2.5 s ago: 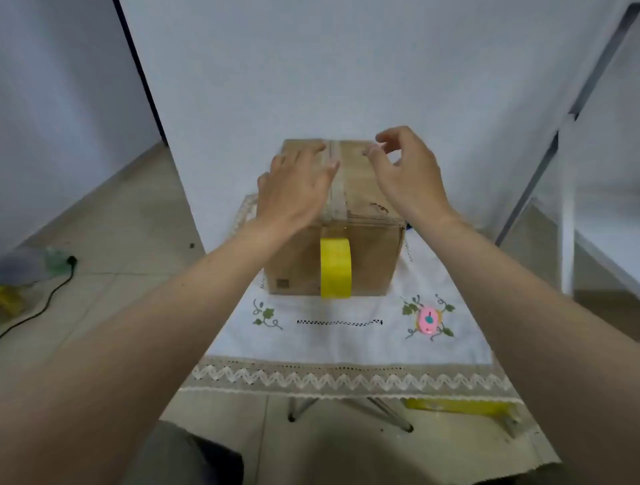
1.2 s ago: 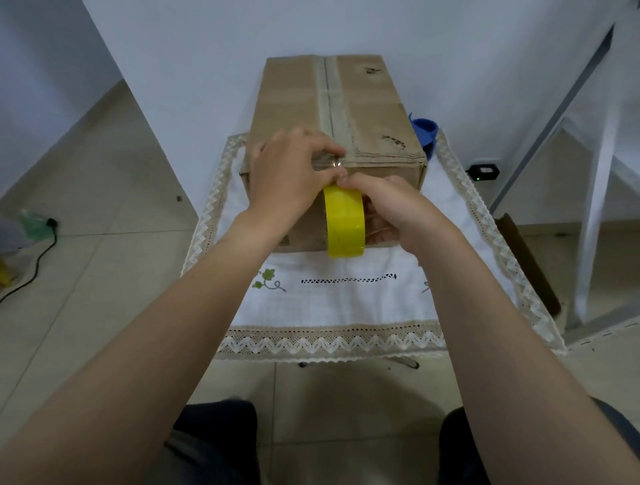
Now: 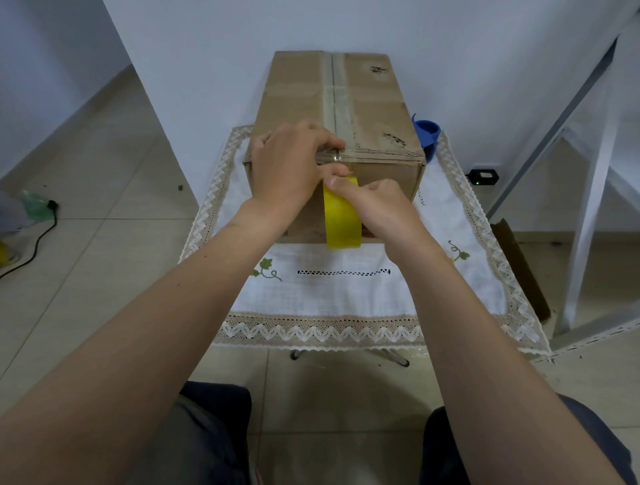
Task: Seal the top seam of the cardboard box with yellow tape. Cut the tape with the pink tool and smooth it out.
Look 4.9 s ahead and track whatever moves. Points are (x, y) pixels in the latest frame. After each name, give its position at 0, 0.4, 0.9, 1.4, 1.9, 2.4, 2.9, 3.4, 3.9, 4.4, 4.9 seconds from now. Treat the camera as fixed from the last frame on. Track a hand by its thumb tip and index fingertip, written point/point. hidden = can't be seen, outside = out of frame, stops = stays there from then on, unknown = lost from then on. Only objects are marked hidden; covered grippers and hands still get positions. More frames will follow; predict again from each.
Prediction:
yellow tape roll: (342, 214) (345, 219) (342, 237) (338, 232) (355, 245) (355, 245) (355, 245) (346, 229) (335, 230) stops
small pink cutter: (445, 266) (445, 266) (445, 266) (445, 266) (443, 271) (441, 275) (439, 179) (382, 185) (374, 188) (375, 187) (365, 181)
left hand: (350, 163)/(341, 141) (350, 162)/(342, 140) (354, 165)/(341, 135) (351, 179)/(338, 134) (349, 181)/(340, 133) (412, 189)/(415, 169) (328, 173)/(330, 169) (348, 196)/(320, 178) (326, 198)/(322, 190) (329, 195)/(323, 189) (331, 194)/(326, 192)
right hand: (328, 175)/(365, 197) (328, 171)/(347, 192) (329, 194)/(337, 219) (321, 187)/(332, 214) (374, 198)/(368, 224) (444, 271)/(446, 277) (424, 178)/(413, 174) (383, 190)/(366, 187) (369, 190)/(363, 190) (366, 184)/(362, 185) (356, 178)/(347, 178)

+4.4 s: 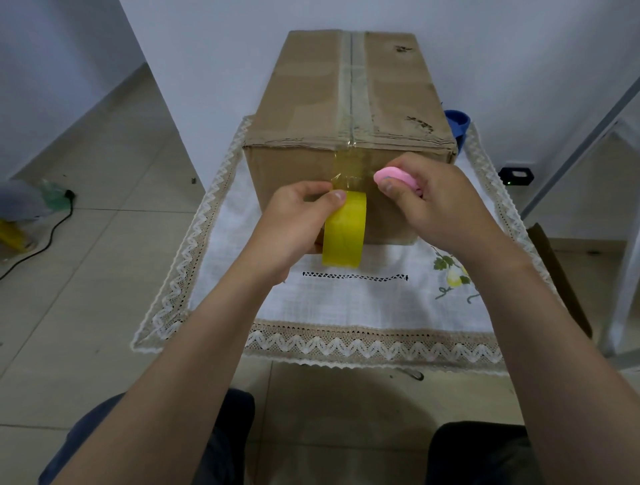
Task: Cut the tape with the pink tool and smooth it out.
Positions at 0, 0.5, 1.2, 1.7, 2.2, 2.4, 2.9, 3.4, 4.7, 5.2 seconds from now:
yellow tape roll: (345, 229) (344, 232) (345, 246) (341, 247) (342, 249) (341, 250) (339, 250) (338, 251) (350, 273) (365, 280)
small pink cutter: (395, 179) (382, 171) (379, 170) (374, 181) (365, 196) (361, 196) (357, 196) (356, 195) hidden (408, 278)
left hand: (340, 189)/(334, 183) (342, 188)/(336, 187) (344, 203)/(345, 208) (333, 203)/(342, 199) (333, 207)/(344, 190) (332, 207)/(343, 191) (333, 211)/(344, 193) (331, 210)/(343, 193) (337, 223)/(344, 195) (344, 223)/(345, 195)
right hand: (383, 177)/(379, 179) (372, 169)/(361, 169) (370, 169)/(360, 168) (357, 187)/(356, 181) (347, 201)/(346, 197) (343, 201)/(341, 198) (339, 198)/(338, 196) (336, 200)/(338, 195) (395, 248)/(406, 262) (344, 232)/(370, 218)

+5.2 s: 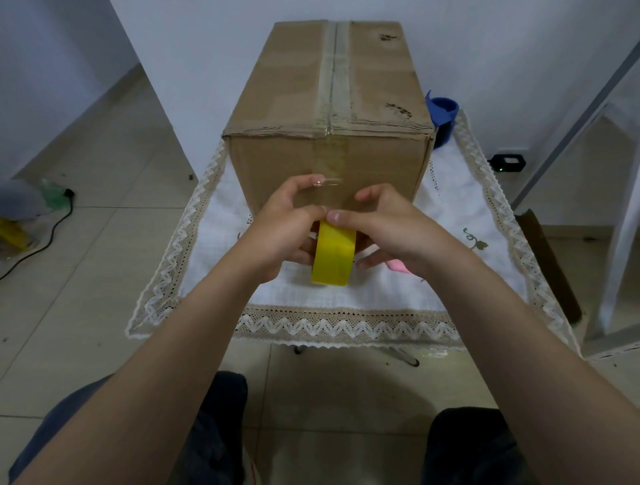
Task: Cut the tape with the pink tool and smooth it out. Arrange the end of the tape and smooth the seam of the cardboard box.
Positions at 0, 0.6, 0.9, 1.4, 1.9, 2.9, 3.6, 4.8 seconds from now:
yellow tape roll: (334, 251) (423, 247) (450, 209) (437, 214) stops
left hand: (326, 206)/(328, 180) (321, 175)/(326, 176) (318, 172)/(326, 178) (317, 172)/(329, 182) (319, 178)/(324, 188) (315, 174)/(322, 185) (317, 170)/(321, 187) (316, 174)/(318, 191)
right hand: (326, 215)/(354, 202) (386, 215)/(384, 217) (443, 209)/(431, 209) (398, 175)/(400, 197) (338, 171)/(333, 190) (333, 176)/(332, 195) (333, 175)/(336, 204) (310, 157)/(331, 136)

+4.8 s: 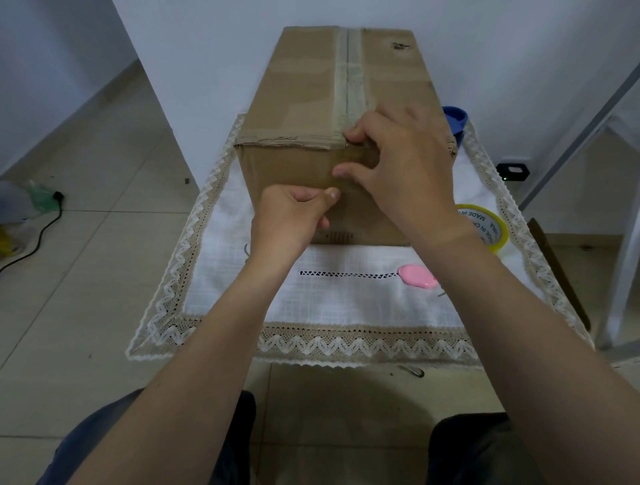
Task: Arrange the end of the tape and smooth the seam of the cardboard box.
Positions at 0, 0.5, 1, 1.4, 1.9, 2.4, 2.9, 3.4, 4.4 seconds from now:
left hand: (337, 185)/(339, 202) (336, 160)/(324, 187) (356, 134)/(333, 111) (349, 164)/(325, 120) (342, 196)/(320, 125) (341, 141)/(326, 115) (342, 167)/(326, 119) (339, 193)/(319, 128) (359, 177)/(322, 133)
right hand: (332, 167)/(354, 145) (344, 154)/(354, 137) (352, 142)/(367, 141) (348, 166)/(371, 145) (344, 202)/(374, 144) (350, 135)/(370, 148) (342, 162)/(371, 148) (339, 188)/(376, 146) (357, 168)/(379, 148)

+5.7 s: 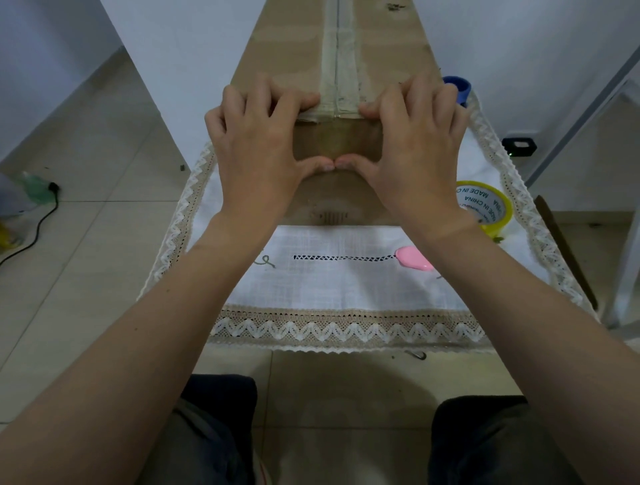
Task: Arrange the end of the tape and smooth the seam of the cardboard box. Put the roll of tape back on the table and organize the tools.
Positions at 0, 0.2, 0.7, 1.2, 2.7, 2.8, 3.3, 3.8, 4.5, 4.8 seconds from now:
yellow tape roll: (483, 209) (483, 209) (483, 209) (483, 209) (378, 234) (371, 239) (360, 241) (365, 247) (365, 250) (366, 253)
left hand: (341, 166)/(303, 103) (337, 170)/(305, 99) (344, 157)/(330, 101) (372, 180)/(395, 183) (392, 221)/(396, 231) (387, 230)/(388, 237) (378, 255)/(385, 248) (375, 228)/(368, 253) (375, 220)/(353, 249) (374, 219)/(351, 249)
right hand: (337, 160)/(377, 116) (342, 172)/(377, 114) (400, 180)/(396, 124) (458, 194)/(451, 177) (411, 192)/(412, 211) (401, 205)/(398, 201) (388, 215)/(388, 217) (392, 214)/(394, 223) (386, 209)/(392, 218) (387, 211)/(397, 217)

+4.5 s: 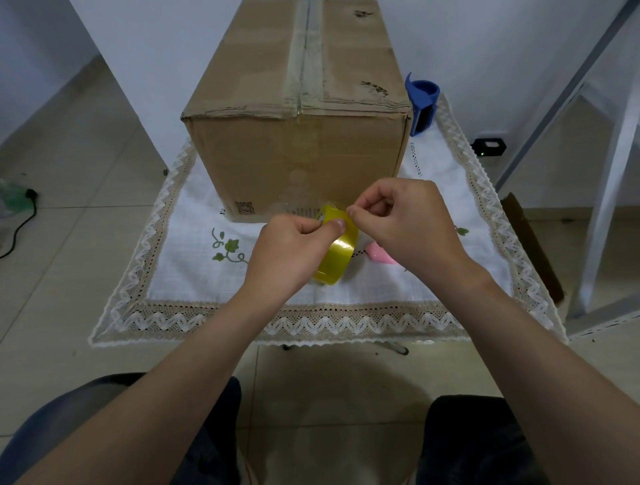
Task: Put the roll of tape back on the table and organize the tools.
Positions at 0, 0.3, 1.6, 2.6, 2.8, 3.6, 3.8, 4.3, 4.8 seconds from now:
yellow tape roll: (335, 245) (334, 248) (333, 247) (341, 253) (337, 256) (331, 264) (339, 262) (340, 254) (329, 245)
left hand: (341, 216)/(323, 245) (340, 215)/(321, 245) (341, 209)/(321, 243) (332, 196)/(344, 204) (333, 195)/(347, 216) (339, 206)/(347, 207) (340, 204)/(334, 197) (350, 203)/(352, 207) (330, 192)/(339, 200)
right hand: (351, 206)/(357, 214) (352, 207)/(362, 213) (346, 198)/(345, 202) (349, 194)/(348, 195) (348, 195)/(347, 199) (350, 208)/(343, 206) (354, 203)/(349, 201) (358, 198)/(353, 194) (357, 187)/(372, 156)

